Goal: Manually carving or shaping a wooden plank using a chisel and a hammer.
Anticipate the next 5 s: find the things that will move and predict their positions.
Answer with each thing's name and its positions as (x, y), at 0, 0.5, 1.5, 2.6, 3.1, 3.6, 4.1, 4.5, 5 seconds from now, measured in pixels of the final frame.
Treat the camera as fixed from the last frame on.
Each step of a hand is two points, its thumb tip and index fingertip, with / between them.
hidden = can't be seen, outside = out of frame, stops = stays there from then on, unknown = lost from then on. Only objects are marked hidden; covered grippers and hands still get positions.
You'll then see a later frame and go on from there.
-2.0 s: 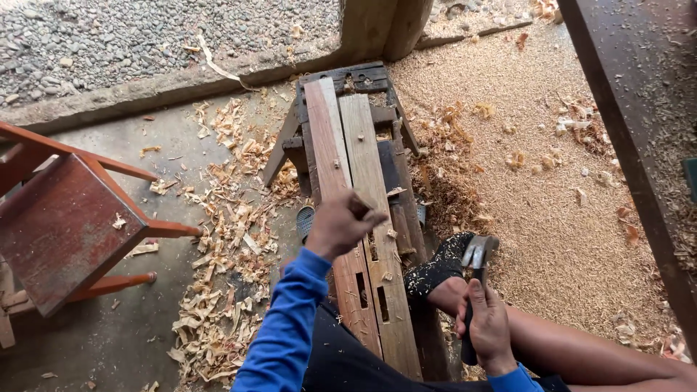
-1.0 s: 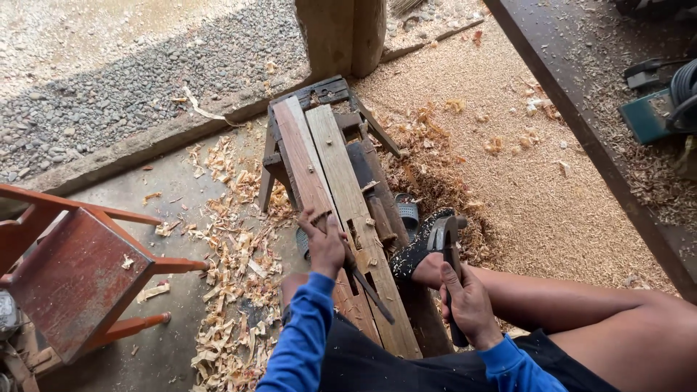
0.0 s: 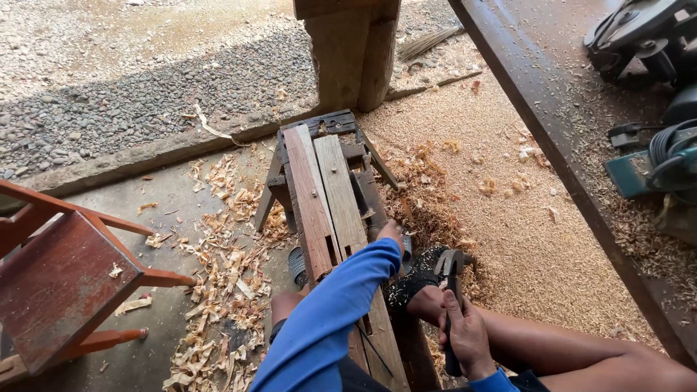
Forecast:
claw hammer with dark handle: (453, 298) (463, 299) (438, 303) (394, 260) (381, 251) (378, 274) (445, 323) (435, 322) (441, 263)
wide chisel with worn wooden handle: (374, 207) (336, 179) (362, 243) (346, 250) (338, 245) (343, 256) (355, 203) (356, 218) (360, 222)
left hand: (394, 257)/(393, 248) (359, 182)/(339, 161) (387, 240)/(379, 228) (376, 249)/(370, 234) (365, 249)/(359, 240) (369, 255)/(365, 242) (378, 200)/(373, 196) (375, 218)/(369, 209) (378, 224)/(374, 214)
right hand: (447, 294)/(440, 306) (463, 293)/(448, 301) (435, 299)/(425, 308) (389, 285)/(404, 276) (381, 285)/(397, 263) (375, 294)/(390, 283) (437, 330)/(429, 341) (430, 325)/(422, 339) (433, 280)/(422, 276)

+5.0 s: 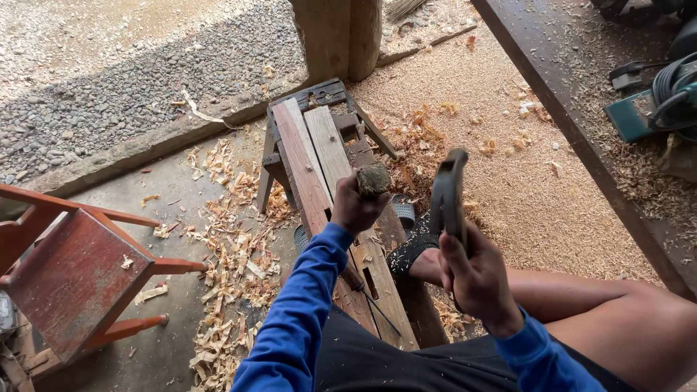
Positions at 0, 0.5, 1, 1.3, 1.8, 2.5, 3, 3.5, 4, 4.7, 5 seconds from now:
claw hammer with dark handle: (453, 223) (412, 163) (389, 174) (383, 183) (437, 240) (476, 192) (426, 176) (409, 173) (439, 253) (440, 277) (431, 273)
wide chisel with worn wooden handle: (368, 193) (357, 199) (348, 196) (346, 199) (349, 181) (359, 200) (346, 212) (342, 223) (341, 183) (305, 249) (355, 214)
left hand: (386, 193)/(382, 183) (376, 199)/(369, 197) (369, 203)/(362, 199) (369, 201)/(363, 199) (370, 176)/(365, 174) (380, 202)/(373, 202) (370, 209)/(367, 209) (361, 217)/(358, 211) (358, 183)/(355, 185) (302, 245)/(295, 239) (374, 215)/(368, 208)
right hand: (446, 240)/(434, 238) (408, 197)/(415, 203) (389, 201)/(405, 204) (382, 207)/(392, 198) (435, 258)/(425, 267) (465, 219)/(448, 206) (411, 220)/(419, 201) (407, 213)/(415, 193) (429, 267)/(426, 266) (436, 275)/(430, 290) (429, 275)/(428, 292)

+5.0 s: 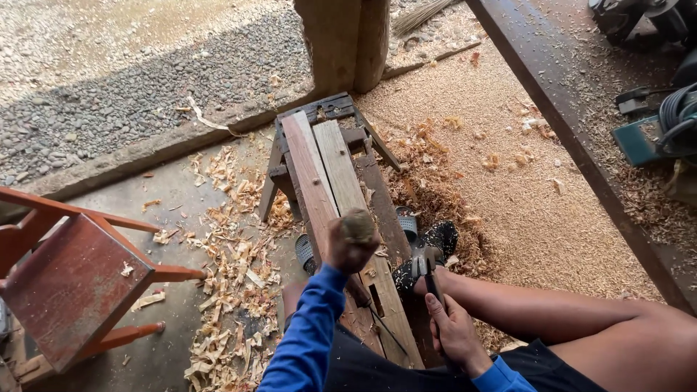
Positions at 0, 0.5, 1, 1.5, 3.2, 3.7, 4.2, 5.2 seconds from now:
wide chisel with worn wooden handle: (356, 234) (342, 246) (299, 223) (331, 235) (332, 252) (327, 258) (325, 252) (324, 274)
left hand: (375, 235)/(370, 228) (364, 244)/(360, 236) (320, 225)/(303, 203) (356, 219)/(350, 225) (356, 244)/(349, 243) (328, 243)/(321, 241) (345, 240)/(340, 240) (348, 260)/(340, 261)

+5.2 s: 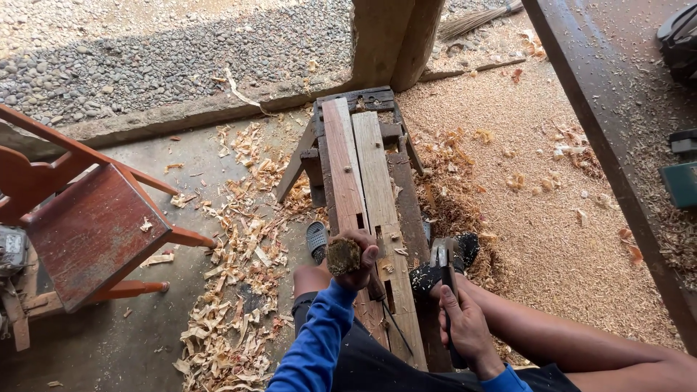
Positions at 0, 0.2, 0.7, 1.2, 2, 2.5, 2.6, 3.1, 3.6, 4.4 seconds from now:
claw hammer with dark handle: (448, 290) (441, 285) (440, 288) (457, 271) (440, 294) (441, 288) (441, 283) (374, 249) (402, 240) (464, 294)
wide chisel with worn wooden handle: (350, 257) (352, 260) (352, 256) (374, 265) (354, 251) (357, 255) (355, 252) (359, 244) (377, 233) (386, 235)
left hand: (376, 248)/(367, 247) (379, 249)/(371, 249) (377, 247)/(370, 246) (403, 259)/(390, 261) (380, 244)/(372, 243) (382, 246)/(373, 243) (382, 243)/(374, 241) (383, 236)/(375, 220) (399, 236)/(390, 225) (407, 235)/(397, 222)
right hand: (446, 289)/(440, 306) (439, 287)/(429, 298) (438, 289)/(430, 304) (441, 282)/(442, 291) (442, 298)/(434, 315) (439, 292)/(432, 309) (440, 288)/(434, 301) (382, 277)/(395, 254) (404, 264)/(428, 256) (457, 307)/(454, 306)

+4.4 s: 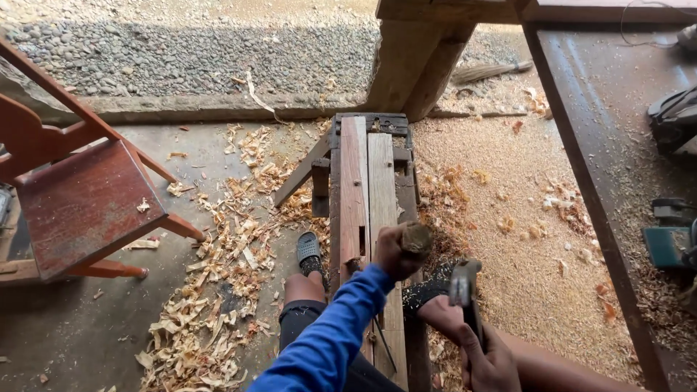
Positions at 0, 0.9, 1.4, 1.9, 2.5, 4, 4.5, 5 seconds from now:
claw hammer with dark handle: (470, 316) (505, 326) (502, 337) (491, 322) (409, 248) hidden hidden (490, 326)
wide chisel with worn wooden handle: (411, 243) (441, 248) (379, 229) (376, 237) (376, 252) (442, 251) (432, 233) (445, 269)
left hand: (431, 247)/(424, 233) (460, 263)/(466, 241) (404, 227)/(395, 223) (400, 235)/(394, 236) (396, 225)/(395, 222) (445, 245)/(440, 236) (449, 234)/(445, 221) (465, 280)/(468, 262)
right hand: (463, 327)/(457, 327) (501, 330)/(481, 336) (497, 347)/(478, 351) (486, 329)/(469, 334) (410, 270)/(418, 254) unknown

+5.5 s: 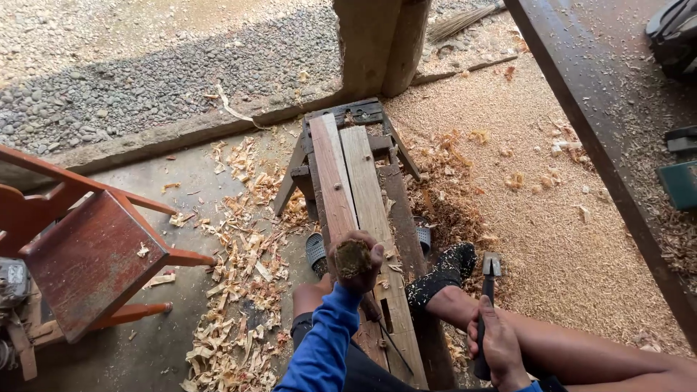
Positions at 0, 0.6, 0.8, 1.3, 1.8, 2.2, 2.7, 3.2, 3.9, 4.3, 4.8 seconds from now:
claw hammer with dark handle: (487, 305) (486, 303) (501, 318) (496, 313) (499, 305) (479, 305) (472, 312) (458, 311) (327, 242) (362, 229) (472, 281)
narrow chisel with dark wooden handle: (379, 323) (379, 323) (379, 323) (379, 323) (383, 322) (348, 265) (329, 236) (338, 244) (328, 253) (334, 245) (362, 174)
wide chisel with worn wooden handle: (356, 261) (441, 247) (435, 244) (397, 190) (382, 200) stops
left hand: (380, 244)/(371, 243) (490, 249)/(478, 237) (476, 244)/(469, 234) (410, 229)/(424, 215) (374, 252)/(340, 238) (346, 251)/(342, 236) (352, 199)/(348, 208) (368, 216)/(361, 221) (358, 225)/(352, 218) (363, 226)/(357, 218) (382, 153)/(377, 160)
right hand: (486, 300)/(473, 317) (483, 294)/(472, 315) (503, 300)/(487, 320) (498, 305)/(482, 321) (504, 297)/(486, 314) (481, 301)/(466, 320) (474, 304)/(460, 323) (459, 311)/(449, 327) (335, 266)/(363, 245) (365, 251)/(384, 240) (467, 287)/(458, 302)

